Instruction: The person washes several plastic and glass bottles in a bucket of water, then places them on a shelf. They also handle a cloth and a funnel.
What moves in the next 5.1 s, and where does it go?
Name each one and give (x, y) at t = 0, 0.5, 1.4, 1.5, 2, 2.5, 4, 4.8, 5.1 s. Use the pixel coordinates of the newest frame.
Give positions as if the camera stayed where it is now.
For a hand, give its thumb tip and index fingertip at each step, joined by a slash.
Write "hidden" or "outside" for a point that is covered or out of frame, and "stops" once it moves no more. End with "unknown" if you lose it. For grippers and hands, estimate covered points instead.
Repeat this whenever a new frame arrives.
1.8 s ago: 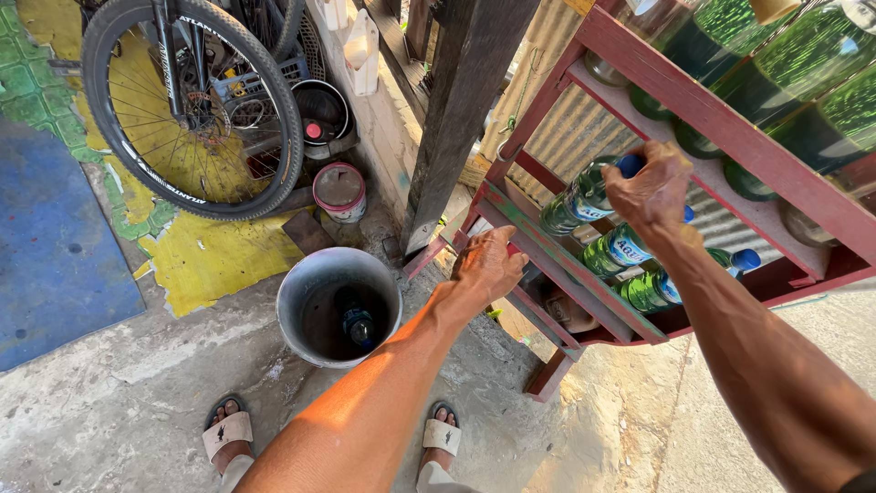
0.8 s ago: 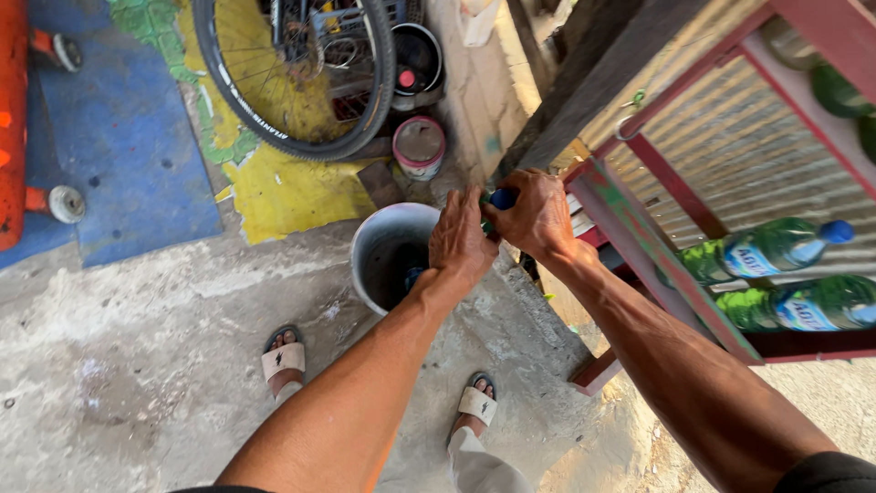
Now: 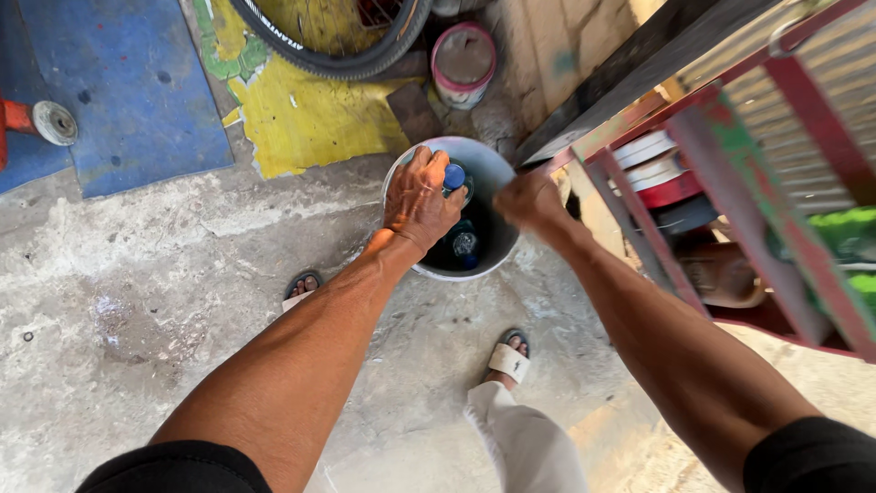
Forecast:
plastic bottle with blue cap: (463, 242) (451, 233) (469, 205) (471, 205) (475, 208) (479, 219) hidden (555, 258) (555, 258)
plastic bottle with blue cap: (456, 185) (421, 207) (439, 217) (442, 217) (452, 199) (472, 190) hidden (564, 227) (564, 227)
left hand: (463, 192)/(446, 172) (424, 214)/(417, 199) (432, 232)/(431, 212) (436, 231)/(434, 212) (445, 208)/(446, 191) (466, 198)/(470, 180) (512, 206)/(499, 180) (753, 237)/(750, 186) outside/(855, 220)
right hand: (494, 197)/(506, 212) (449, 262)/(475, 234) (477, 205)/(482, 191) (479, 205)/(484, 190) (482, 208)/(486, 193) (484, 221)/(493, 205) (537, 216)/(563, 203) outside outside

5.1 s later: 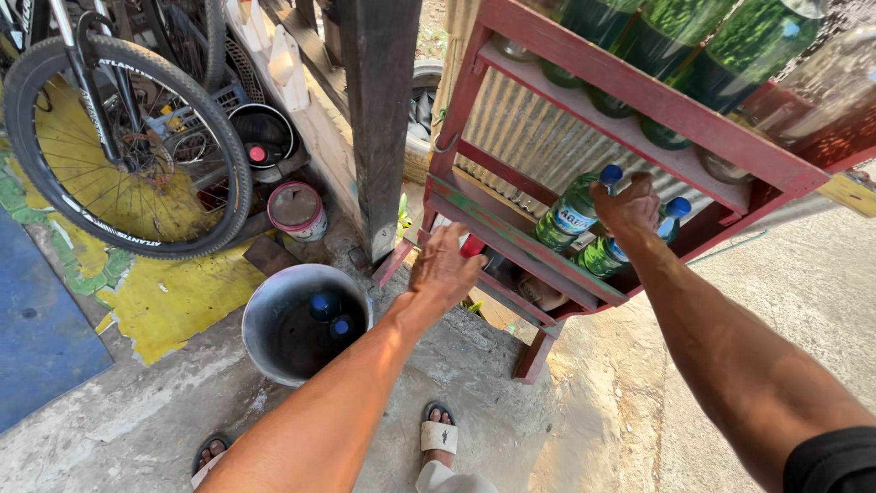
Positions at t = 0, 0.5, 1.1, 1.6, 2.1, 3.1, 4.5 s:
plastic bottle with blue cap: (575, 211) (576, 209) (566, 223) (565, 215) (569, 203) (419, 252) (298, 346)
left hand: (481, 261)/(463, 233) (608, 193)/(597, 172) (613, 201)/(614, 162) (605, 203)/(600, 176) (618, 172)/(601, 154) (426, 233)/(411, 219) (286, 354)/(282, 346)
right hand: (589, 184)/(630, 177) (620, 208)/(643, 196) (636, 232)/(643, 224) (631, 233)/(639, 224) (648, 229)/(661, 219) (421, 256)/(415, 217) (279, 364)/(281, 341)

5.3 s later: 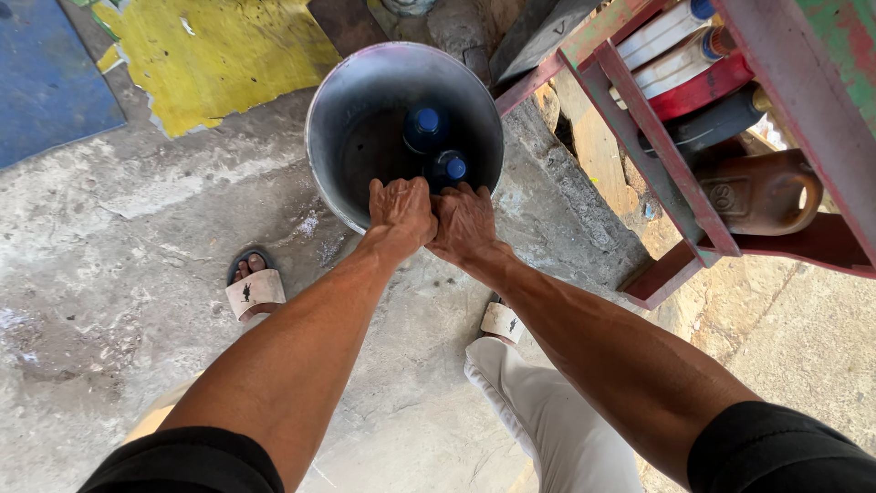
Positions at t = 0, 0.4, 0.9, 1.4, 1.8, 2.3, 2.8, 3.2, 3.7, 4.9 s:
plastic bottle with blue cap: outside outside outside outside outside outside outside outside outside (359, 82)
left hand: (424, 219)/(421, 214) (425, 211)/(423, 200) (438, 210)/(417, 180) (431, 210)/(410, 176) (527, 194)/(495, 142) outside/(867, 132) outside outside outside (402, 192)/(319, 96)
right hand: (415, 229)/(434, 221) (419, 216)/(433, 213) (551, 213)/(561, 186) (636, 206)/(649, 184) outside outside outside outside unknown

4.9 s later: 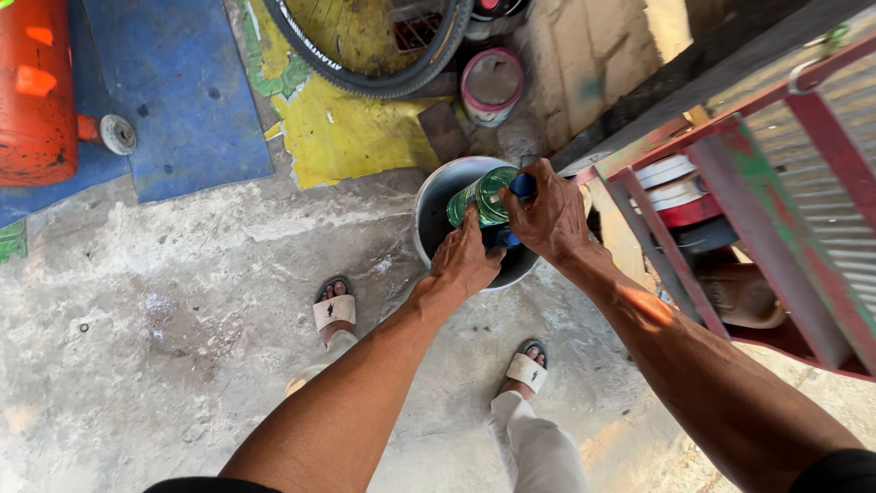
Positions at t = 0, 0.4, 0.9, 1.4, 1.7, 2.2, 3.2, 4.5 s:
plastic bottle with blue cap: (489, 197) (464, 201) (464, 197) (469, 189) (466, 191) (464, 193) (466, 205) (466, 205)
left hand: (503, 253)/(466, 200) (479, 248)/(456, 204) (468, 262)/(446, 219) (468, 256)/(450, 215) (465, 262)/(447, 222) (461, 268)/(446, 234) (676, 264)/(660, 211) outside
right hand: (504, 192)/(525, 179) (468, 196)/(484, 181) (461, 196)/(472, 181) (465, 189)/(477, 174) (463, 193)/(475, 178) (463, 198)/(482, 176) (754, 198)/(766, 193) outside

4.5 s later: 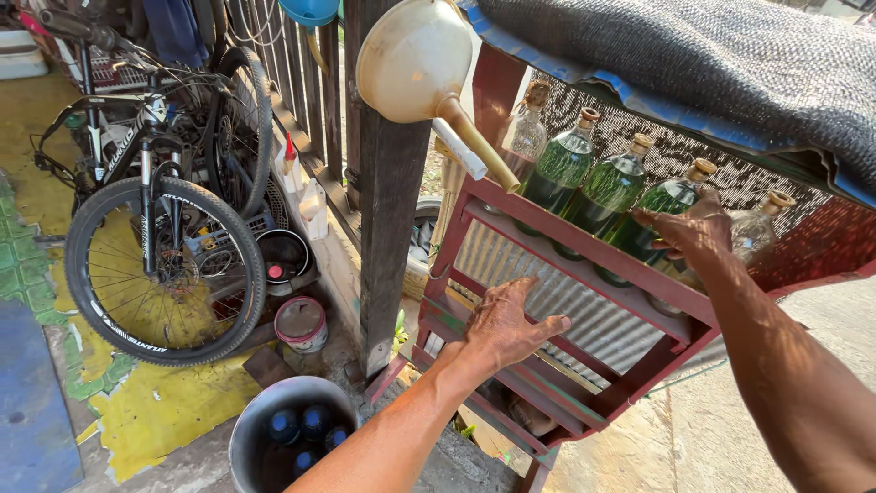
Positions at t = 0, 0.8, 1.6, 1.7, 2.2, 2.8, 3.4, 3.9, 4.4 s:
corked glass bottle of green liquid: (657, 216) (663, 224) (687, 223) (683, 229) (556, 281) (347, 360) (234, 428) (220, 437) (215, 443)
left hand: (567, 326)/(529, 277) (566, 324)/(540, 285) (591, 285)/(579, 297) (594, 280)/(588, 302) (519, 261)/(554, 291) (357, 326)/(379, 331) (257, 402)/(279, 406) (245, 418)/(273, 417) (237, 443)/(258, 448)
right hand: (647, 218)/(680, 231) (644, 222)/(688, 240) (655, 238)/(737, 201) (650, 246)/(729, 205) (533, 301)/(575, 256) (350, 392)/(376, 326) (257, 449)/(276, 404) (238, 435)/(248, 422) (233, 440)/(239, 427)

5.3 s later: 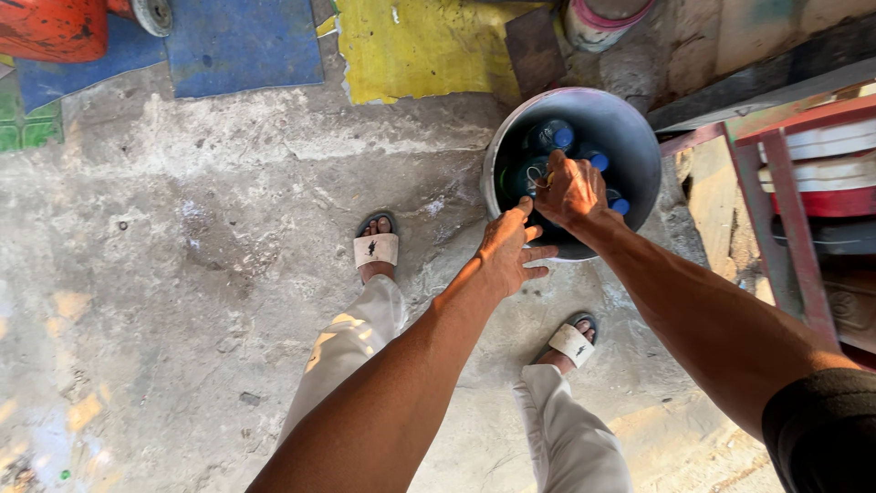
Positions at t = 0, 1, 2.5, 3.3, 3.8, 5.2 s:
corked glass bottle of green liquid: (530, 178) (545, 183) (564, 189) stops
left hand: (527, 197)/(523, 215) (519, 189)/(518, 203) (827, 200)/(793, 201) unknown
right hand: (541, 181)/(554, 172) (543, 193)/(555, 180) (841, 203)/outside unknown

